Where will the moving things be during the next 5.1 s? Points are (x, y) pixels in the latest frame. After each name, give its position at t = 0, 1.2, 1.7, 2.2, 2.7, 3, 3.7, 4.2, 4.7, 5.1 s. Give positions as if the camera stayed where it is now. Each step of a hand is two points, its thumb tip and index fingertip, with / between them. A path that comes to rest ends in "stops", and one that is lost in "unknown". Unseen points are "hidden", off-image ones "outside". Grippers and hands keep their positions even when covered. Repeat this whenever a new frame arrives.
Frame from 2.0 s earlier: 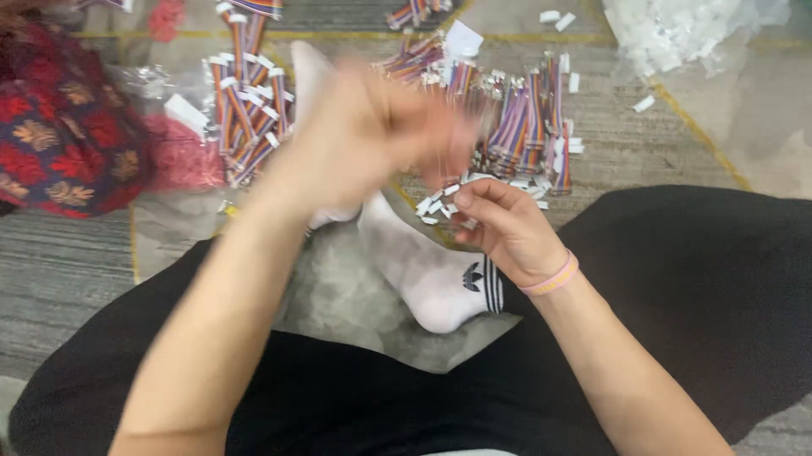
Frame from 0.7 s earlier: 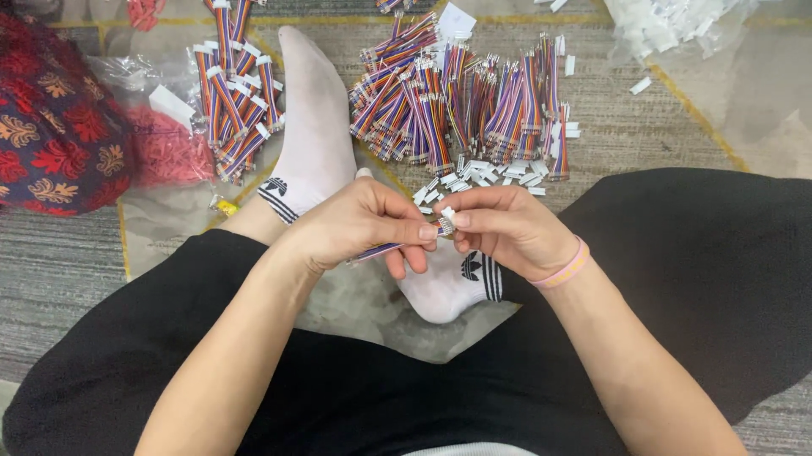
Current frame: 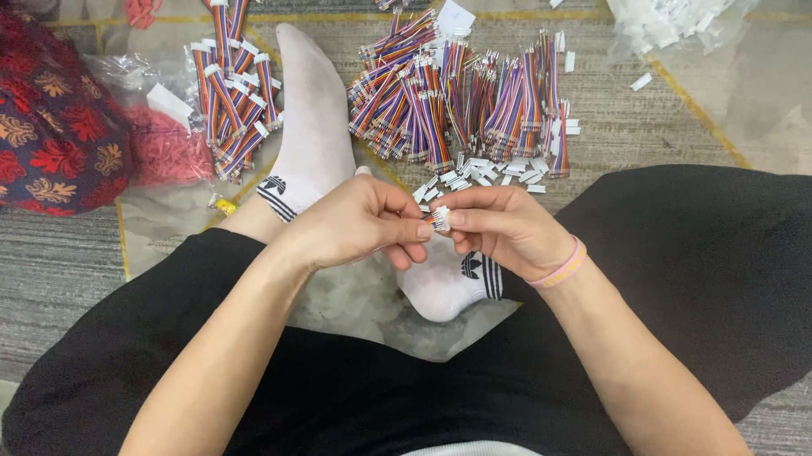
multicolored ribbon cable: (397, 233) (391, 243) (393, 239) (399, 232) (411, 221) (405, 223) (401, 235) (406, 235) (393, 247) (408, 237)
left hand: (424, 233)/(424, 237) (422, 237)/(421, 243) (418, 233)/(419, 242) (415, 214)/(420, 230) (417, 228)/(426, 239) (424, 231)/(426, 251) (411, 222)/(414, 242) (423, 223)/(407, 238) (408, 230)/(407, 238) (421, 229)/(412, 238)
right hand: (456, 220)/(440, 201) (444, 229)/(438, 210) (433, 234)/(433, 219) (442, 219)/(437, 207) (450, 214)/(445, 200) (440, 222)/(438, 209) (442, 225)/(437, 213) stops

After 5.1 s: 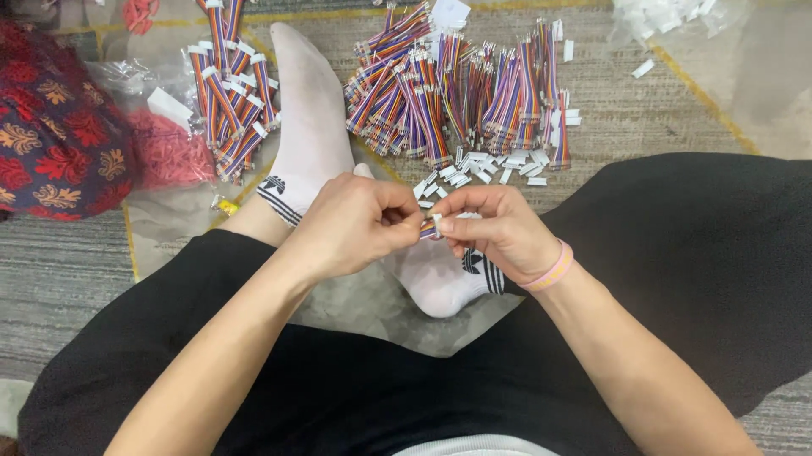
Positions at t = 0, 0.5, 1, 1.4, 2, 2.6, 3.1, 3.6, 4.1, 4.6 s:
multicolored ribbon cable: (406, 234) (397, 220) (399, 222) (401, 226) (399, 228) (408, 222) (406, 226) (414, 224) (404, 221) (414, 217)
small white connector housing: (438, 224) (441, 211) (436, 217) (437, 218) (436, 218) (442, 206) stops
left hand: (418, 226)/(410, 235) (416, 224)/(412, 217) (406, 218)/(409, 218) (418, 220)/(411, 220) (417, 221)/(408, 226) (421, 229)/(408, 234) (417, 218)/(403, 225) (417, 212)/(406, 224) (422, 220)/(408, 222) (416, 217)/(414, 221)
right hand: (439, 226)/(437, 215) (442, 213)/(438, 199) (439, 217)/(433, 204) (441, 217)/(434, 207) (442, 219)/(437, 208) (444, 207)/(440, 198) (441, 210)/(435, 202) stops

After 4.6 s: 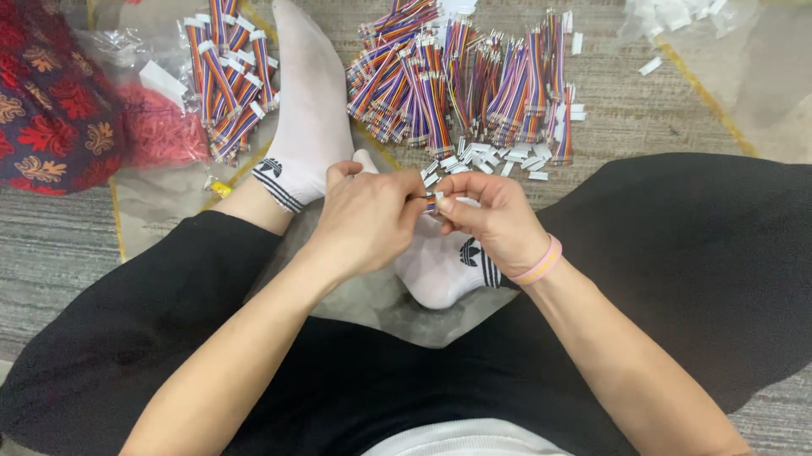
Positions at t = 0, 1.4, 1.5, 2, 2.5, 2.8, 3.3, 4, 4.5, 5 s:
multicolored ribbon cable: hidden hidden hidden (433, 118) (430, 149) (424, 156) (436, 215) (431, 202) (415, 203) (421, 215)
small white connector housing: hidden (453, 158) (469, 144) (461, 147) hidden hidden hidden (452, 164) (456, 164) (444, 189)
left hand: (416, 207)/(413, 211) (369, 126)/(363, 121) (434, 133)/(416, 139) (437, 148)/(432, 161) (437, 173)/(432, 175) (420, 138)/(445, 136) (460, 203)/(459, 217) (450, 174)/(457, 185) (437, 194)/(443, 202) (440, 217)/(445, 226)
right hand: (437, 201)/(435, 189) (463, 148)/(463, 148) (473, 147)/(471, 147) (460, 150)/(453, 155) (443, 176)/(444, 196) (438, 184)/(451, 204) (454, 161)/(452, 183) (459, 149)/(439, 165) (462, 174)/(450, 154) (456, 200)/(441, 189)

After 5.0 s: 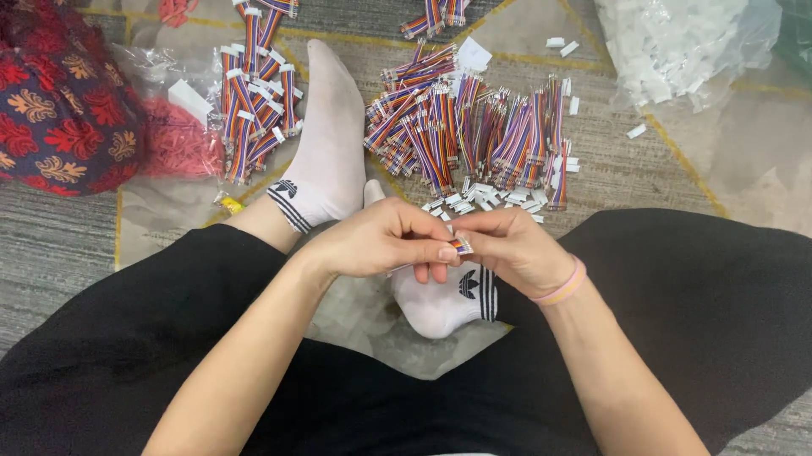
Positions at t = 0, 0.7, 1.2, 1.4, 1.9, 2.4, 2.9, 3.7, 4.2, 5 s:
multicolored ribbon cable: (429, 250) (417, 250) (404, 248) (405, 248) (405, 249) (404, 245) (414, 238) (426, 238) stops
left hand: (448, 253)/(451, 262) (445, 251)/(447, 257) (438, 247)/(436, 253) (438, 245)/(437, 254) (437, 248)/(436, 255) (436, 245)/(434, 250) (437, 237)/(436, 247) (441, 232)/(443, 246) (439, 240)/(438, 259) (428, 240)/(423, 257)
right hand: (461, 239)/(447, 228) (462, 240)/(451, 220) (469, 234)/(458, 214) (469, 234)/(458, 214) (465, 235)/(454, 215) (463, 233)/(457, 215) (451, 234)/(449, 221) (459, 229)/(456, 215) (453, 228)/(451, 217) (445, 236)/(444, 225)

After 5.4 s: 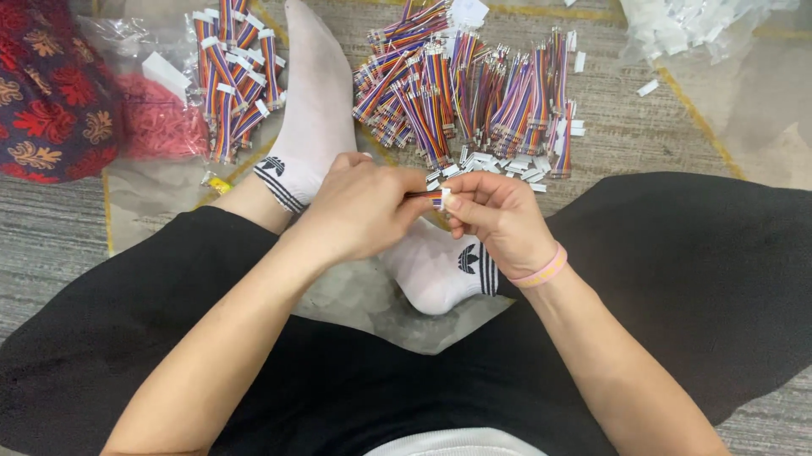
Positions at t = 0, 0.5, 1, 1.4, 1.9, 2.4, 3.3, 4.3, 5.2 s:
multicolored ribbon cable: (414, 198) (234, 107) hidden hidden hidden hidden hidden hidden hidden
small white connector housing: (445, 198) (266, 100) hidden hidden hidden hidden hidden hidden hidden
pile of multicolored ribbon cables: (462, 87) (462, 87) (489, 79) (516, 86) (492, 103) stops
clear bag of white connectors: (698, 24) (698, 24) (698, 24) (698, 24) (698, 24) (698, 24) (698, 24) outside outside
left hand: (421, 207)/(419, 210) (255, 111)/(249, 96) (443, 88)/(386, 36) (534, 111)/(498, 77) (357, 89)/(340, 73) (328, 81)/(313, 82) (333, 92)/(316, 95) (329, 94)/(315, 103) (408, 76)/(384, 50)
right hand: (445, 199)/(443, 186) (502, 161)/(508, 144) (542, 126)/(566, 109) (542, 126)/(556, 98) (594, 54)/(638, 47) (567, 7)/(566, 2) (642, 94)/(636, 69) (633, 61)/(678, 53) (716, 76)/(695, 83)

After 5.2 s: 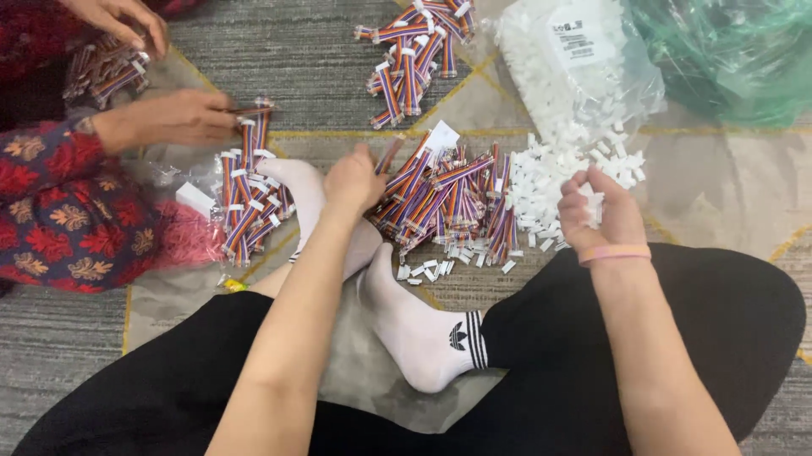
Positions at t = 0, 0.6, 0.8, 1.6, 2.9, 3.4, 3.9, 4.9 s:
multicolored ribbon cable: (386, 160) (451, 249) (466, 223) (409, 272) (412, 281) (414, 281) (396, 277) (391, 278)
handful of white connector housings: (590, 205) (471, 281) (476, 273) (496, 250) (464, 267) (463, 278) stops
left hand: (385, 179)/(366, 163) (444, 272)/(456, 229) (429, 254)/(427, 223) (422, 255)/(433, 251) (429, 269)/(438, 272) (432, 268)/(439, 273) (420, 276)/(421, 283) (415, 280)/(415, 286)
right hand: (589, 165)/(578, 170) (452, 247)/(446, 260) (457, 257)/(454, 272) (459, 248)/(448, 247) (452, 248)/(433, 227) (441, 252)/(428, 244) (444, 261)/(431, 253) (440, 268)/(429, 256)

